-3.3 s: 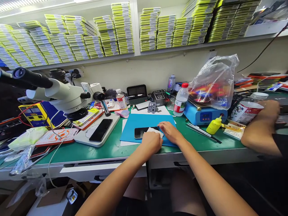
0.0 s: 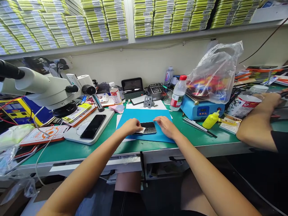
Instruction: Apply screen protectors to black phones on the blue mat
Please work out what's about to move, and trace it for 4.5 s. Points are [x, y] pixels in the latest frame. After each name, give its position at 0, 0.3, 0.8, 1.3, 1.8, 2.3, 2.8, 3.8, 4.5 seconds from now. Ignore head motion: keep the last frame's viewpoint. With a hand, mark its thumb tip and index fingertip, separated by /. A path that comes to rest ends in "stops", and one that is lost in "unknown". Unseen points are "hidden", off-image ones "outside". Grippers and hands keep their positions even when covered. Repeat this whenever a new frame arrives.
white cleaning wipe: [141, 130] [155, 129] [131, 130] [132, 133] [131, 133] [136, 136] [132, 135] [131, 134] [134, 132]
left hand: [143, 128]/[141, 128] [156, 127]/[153, 125] [132, 129]/[128, 131] [133, 131]/[129, 132] [132, 132]/[129, 133] [135, 134]/[132, 134] [135, 133]/[131, 133] [133, 133]/[131, 132] [136, 131]/[134, 130]

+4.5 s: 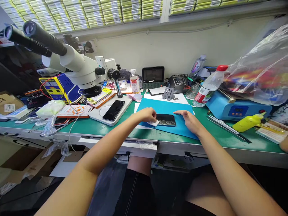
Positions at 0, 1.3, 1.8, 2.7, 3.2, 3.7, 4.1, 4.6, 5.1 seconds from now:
white cleaning wipe: [154, 122] [154, 120] [149, 118] [166, 118] [172, 119] [147, 118] [146, 115] hidden hidden
left hand: [155, 122]/[154, 121] [157, 119]/[154, 118] [152, 118]/[149, 118] [171, 120]/[162, 104] [178, 119]/[165, 105] [151, 119]/[144, 106] [148, 112]/[149, 112] [150, 106]/[154, 105] [157, 119]/[157, 105]
right hand: [184, 110]/[172, 113] [185, 110]/[173, 115] [184, 111]/[172, 115] [185, 111]/[173, 114] [183, 112]/[173, 113] [175, 117]/[170, 115] [161, 123]/[160, 111] [159, 124]/[160, 115] [163, 119]/[159, 107]

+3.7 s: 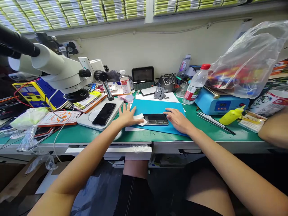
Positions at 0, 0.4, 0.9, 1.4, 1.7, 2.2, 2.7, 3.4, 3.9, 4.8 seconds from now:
black phone with silver frame: [155, 119] [155, 119] [155, 119] [154, 116] [155, 115] [157, 116] [158, 113] [154, 112] [156, 114] [156, 114]
white cleaning wipe: [140, 119] [138, 116] hidden hidden hidden hidden [136, 106] stops
left hand: [144, 120]/[136, 107] [140, 113]/[141, 113] [142, 107]/[146, 105] [150, 119]/[149, 105] [149, 116]/[148, 108] [152, 119]/[150, 107] [156, 115]/[153, 101] [155, 114]/[153, 99] [156, 115]/[155, 100] [156, 115]/[156, 100]
right hand: [167, 116]/[162, 114] [154, 124]/[152, 111] [152, 125]/[152, 115] [156, 118]/[151, 107] [156, 114]/[152, 105] [157, 118]/[152, 106] [156, 117]/[154, 102] [154, 103]/[149, 100] [154, 108]/[151, 102] [150, 113]/[152, 102]

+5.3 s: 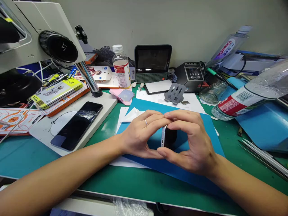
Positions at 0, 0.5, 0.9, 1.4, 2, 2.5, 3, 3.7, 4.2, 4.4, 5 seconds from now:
left hand: [173, 158]/[177, 124] [173, 157]/[177, 128] [172, 154]/[179, 128] [173, 154]/[182, 131] [170, 153]/[179, 131] [170, 154]/[179, 132] [169, 152]/[181, 132] [171, 156]/[181, 131] [170, 156]/[184, 129] stops
right hand: [159, 145]/[168, 129] [160, 144]/[170, 132] [162, 143]/[171, 134] [164, 143]/[174, 135] [166, 142]/[175, 137] [165, 141]/[176, 137] [166, 141]/[177, 138] [171, 141]/[179, 138] [172, 142]/[175, 131] [172, 143]/[174, 130] [169, 143]/[173, 121]

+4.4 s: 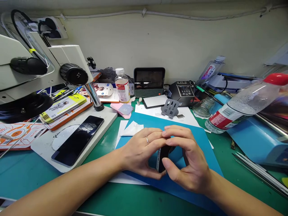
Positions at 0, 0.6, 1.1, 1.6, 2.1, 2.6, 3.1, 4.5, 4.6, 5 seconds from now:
black phone with silver frame: [163, 156] [164, 155] [165, 145] [164, 140] [161, 137] [165, 141] [174, 163] [181, 176] stops
white cleaning wipe: [132, 128] [132, 128] [132, 128] [132, 128] [132, 128] [132, 128] [132, 128] [150, 135] [150, 132] [149, 139]
clear glass screen protector: hidden hidden [166, 145] [166, 139] [169, 137] [189, 127] [187, 134] [166, 134] stops
left hand: [165, 170]/[175, 141] [167, 171]/[175, 143] [167, 163]/[168, 131] [163, 151]/[160, 126] [160, 148]/[158, 125] [159, 153]/[158, 128] [161, 177]/[169, 149] [152, 134]/[146, 135] [151, 133]/[146, 134] [148, 140]/[157, 132]
right hand: [167, 156]/[166, 144] [164, 156]/[165, 135] [160, 162]/[160, 129] [165, 167]/[161, 127] [167, 144]/[162, 127] [192, 112]/[184, 114] [186, 109]/[182, 117] [172, 122]/[166, 121] [174, 122]/[167, 120] [185, 117]/[176, 116]

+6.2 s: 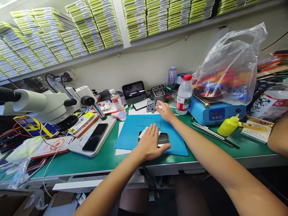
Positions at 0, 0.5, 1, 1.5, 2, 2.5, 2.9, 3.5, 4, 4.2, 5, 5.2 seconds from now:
white cleaning wipe: [144, 133] [152, 138] [147, 136] [139, 139] [152, 137] [141, 136] [146, 141] [152, 137] [137, 138] [142, 137] [151, 136] [151, 137]
left hand: [171, 145]/[158, 128] [184, 152]/[165, 130] [179, 144]/[158, 128] [167, 147]/[149, 131] [191, 153]/[163, 129] [175, 150]/[153, 128] [181, 167]/[160, 135] [188, 151]/[165, 129] [154, 141]/[142, 130] [172, 142]/[154, 129] [183, 144]/[163, 128] [181, 148]/[164, 130]
right hand: [155, 106]/[155, 100] [156, 106]/[157, 100] [156, 107]/[155, 101] [157, 108]/[154, 103] [158, 106]/[153, 106] [158, 106]/[152, 107] [157, 108]/[151, 109] [159, 105]/[153, 107] [159, 105]/[152, 106] [159, 105]/[153, 106] [159, 104]/[154, 103] [159, 104]/[155, 103]

